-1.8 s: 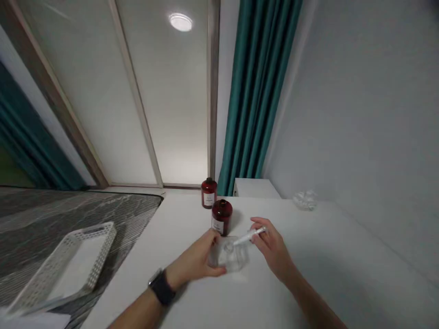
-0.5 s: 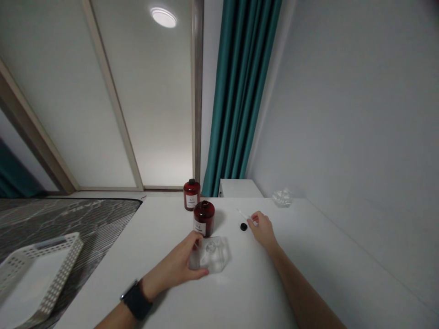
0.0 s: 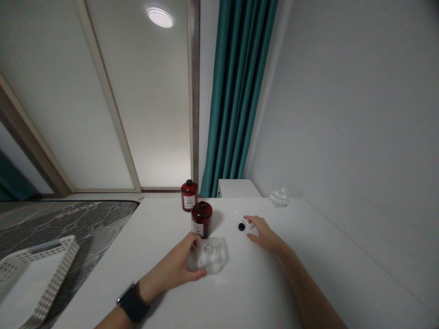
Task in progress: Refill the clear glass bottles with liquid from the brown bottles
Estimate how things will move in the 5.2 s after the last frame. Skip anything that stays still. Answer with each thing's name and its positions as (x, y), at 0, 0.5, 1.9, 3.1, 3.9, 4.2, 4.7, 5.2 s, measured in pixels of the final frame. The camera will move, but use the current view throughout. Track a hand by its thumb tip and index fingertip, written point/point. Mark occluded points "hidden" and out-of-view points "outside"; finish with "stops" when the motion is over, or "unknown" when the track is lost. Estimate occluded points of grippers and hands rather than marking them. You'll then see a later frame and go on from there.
clear hexagonal glass bottle: (208, 255) (208, 255) (195, 258) (181, 251) stops
brown bottle with white label: (202, 219) (202, 219) (202, 219) (201, 223) (211, 236) (212, 236) (214, 238) (214, 239)
left hand: (200, 272)/(202, 249) (200, 272)/(202, 249) (189, 284)/(197, 236) (166, 268)/(179, 245) (169, 267)/(180, 244) (170, 267)/(181, 242) stops
right hand: (251, 235)/(244, 219) (251, 229)/(245, 217) (211, 258)/(210, 264) (198, 217)/(208, 198) (212, 231)/(215, 212) (207, 240)/(213, 215) (212, 245)/(215, 217) (213, 244)/(216, 218)

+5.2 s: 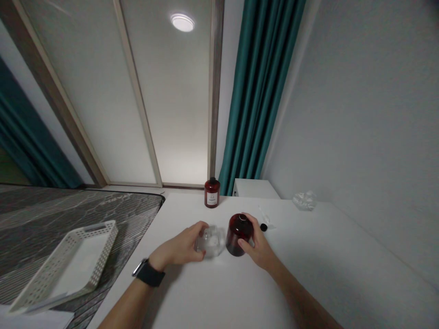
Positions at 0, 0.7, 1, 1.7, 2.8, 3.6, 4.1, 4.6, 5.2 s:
clear hexagonal glass bottle: (210, 241) (213, 238) (216, 236) (217, 237) (217, 237) (217, 238) (222, 243) (225, 246) (223, 243)
brown bottle with white label: (239, 235) (239, 234) (239, 235) (242, 236) (244, 236) (240, 239) (246, 242) (249, 247) (246, 242)
left hand: (202, 254)/(210, 234) (215, 254)/(213, 225) (221, 251)/(214, 225) (221, 248)/(218, 216) (221, 245)/(218, 218) (219, 250)/(219, 218) (224, 257)/(223, 225) (228, 262)/(226, 228) (227, 259)/(222, 229)
right hand: (239, 239)/(241, 215) (231, 240)/(240, 216) (230, 242)/(240, 216) (234, 247)/(242, 218) (239, 246)/(242, 217) (237, 252)/(233, 221) (246, 255)/(239, 224) (251, 260)/(239, 231) (249, 254)/(235, 226)

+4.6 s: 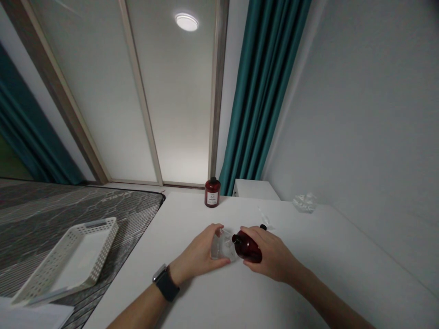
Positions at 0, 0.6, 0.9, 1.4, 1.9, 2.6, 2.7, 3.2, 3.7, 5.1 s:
brown bottle with white label: (248, 247) (245, 242) (244, 239) (246, 238) (246, 237) stops
right hand: (250, 260)/(239, 231) (248, 254)/(235, 226) (248, 252)/(234, 225) (247, 251)/(234, 225) (247, 250)/(233, 224) (247, 246)/(232, 222) stops

